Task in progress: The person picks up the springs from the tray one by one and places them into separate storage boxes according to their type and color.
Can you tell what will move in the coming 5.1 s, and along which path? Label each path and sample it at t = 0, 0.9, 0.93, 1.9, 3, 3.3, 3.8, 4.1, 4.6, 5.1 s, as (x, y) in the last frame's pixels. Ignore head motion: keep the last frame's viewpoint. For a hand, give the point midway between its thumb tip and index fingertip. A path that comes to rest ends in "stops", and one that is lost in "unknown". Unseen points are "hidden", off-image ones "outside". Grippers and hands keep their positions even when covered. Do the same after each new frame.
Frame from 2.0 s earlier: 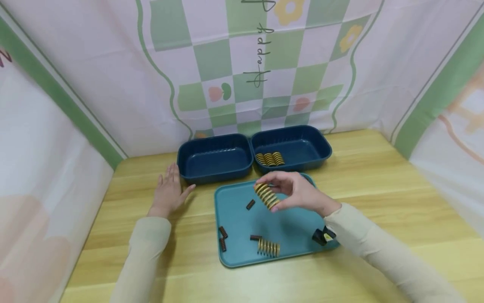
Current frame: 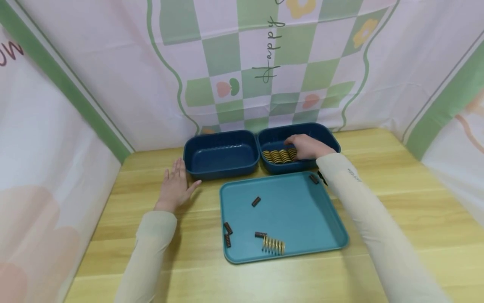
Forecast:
large yellow coil spring: (273, 245) (274, 246) (274, 246) (272, 248) (279, 225) (280, 209) (297, 144) (303, 151) stops
right hand: (299, 152) (283, 240) (282, 241) (278, 245) (287, 224) (290, 206) (305, 147) (312, 151) (309, 154) (311, 147)

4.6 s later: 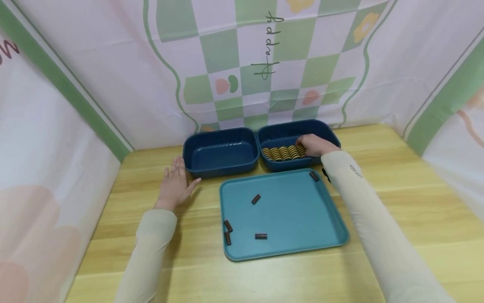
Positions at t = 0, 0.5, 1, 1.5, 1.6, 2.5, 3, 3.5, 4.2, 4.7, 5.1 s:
small brown spring: (228, 226) (228, 226) (228, 226) (228, 226) (228, 226) (231, 227) (231, 221) (238, 207) (224, 187) (203, 155) (204, 155)
left hand: (201, 168) (201, 168) (201, 168) (211, 179) (226, 199) (237, 225) (241, 221) (248, 208) (233, 185) (217, 156) (217, 161)
right hand: (309, 151) (311, 144) (334, 134) (335, 136) unknown

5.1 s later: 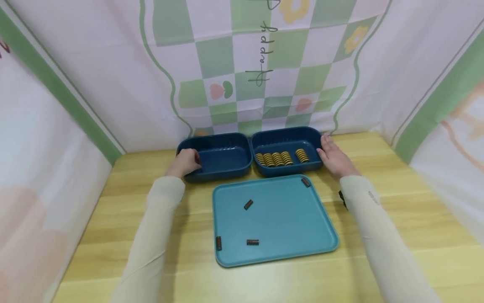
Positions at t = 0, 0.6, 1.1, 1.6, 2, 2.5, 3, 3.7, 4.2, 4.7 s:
small brown spring: (197, 159) hidden hidden (188, 169) stops
small brown spring: (219, 243) (219, 243) (219, 243) (219, 243) hidden hidden hidden (227, 231) (244, 229) (241, 222)
left hand: (210, 165) (211, 169) (214, 158) (233, 224) (233, 242) (232, 238) (232, 239) (239, 230) (256, 230) (251, 222)

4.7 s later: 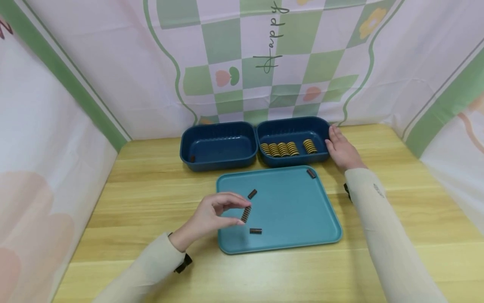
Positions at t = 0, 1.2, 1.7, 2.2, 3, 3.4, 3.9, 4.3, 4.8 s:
small brown spring: (246, 214) (207, 148) (203, 154) hidden hidden (195, 160) stops
left hand: (256, 214) (220, 150) (214, 157) (213, 158) (246, 158) (265, 197) stops

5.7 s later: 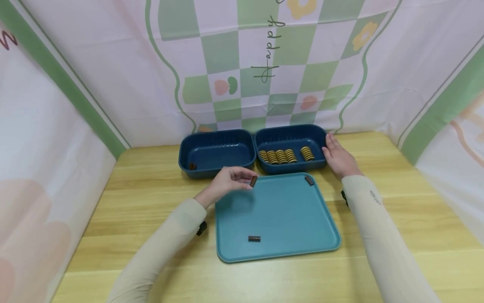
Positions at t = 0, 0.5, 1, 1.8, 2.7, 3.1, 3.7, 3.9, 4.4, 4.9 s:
small brown spring: (253, 181) (237, 162) (212, 152) (214, 157) stops
small brown spring: (254, 239) (254, 239) (254, 239) (254, 239) (254, 239) (254, 239) (256, 242) (257, 242) (259, 238) (258, 216)
left hand: (264, 181) (250, 163) (226, 157) (226, 160) (238, 175) (268, 235) (268, 242) (269, 242) (272, 239) (270, 214)

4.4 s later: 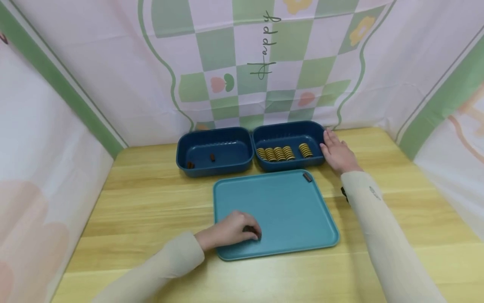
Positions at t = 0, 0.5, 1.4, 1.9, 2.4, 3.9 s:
small brown spring: (257, 236) (256, 214) (209, 150) hidden hidden (198, 159)
left hand: (270, 237) (268, 212) (222, 146) (216, 154) (214, 154) (313, 183)

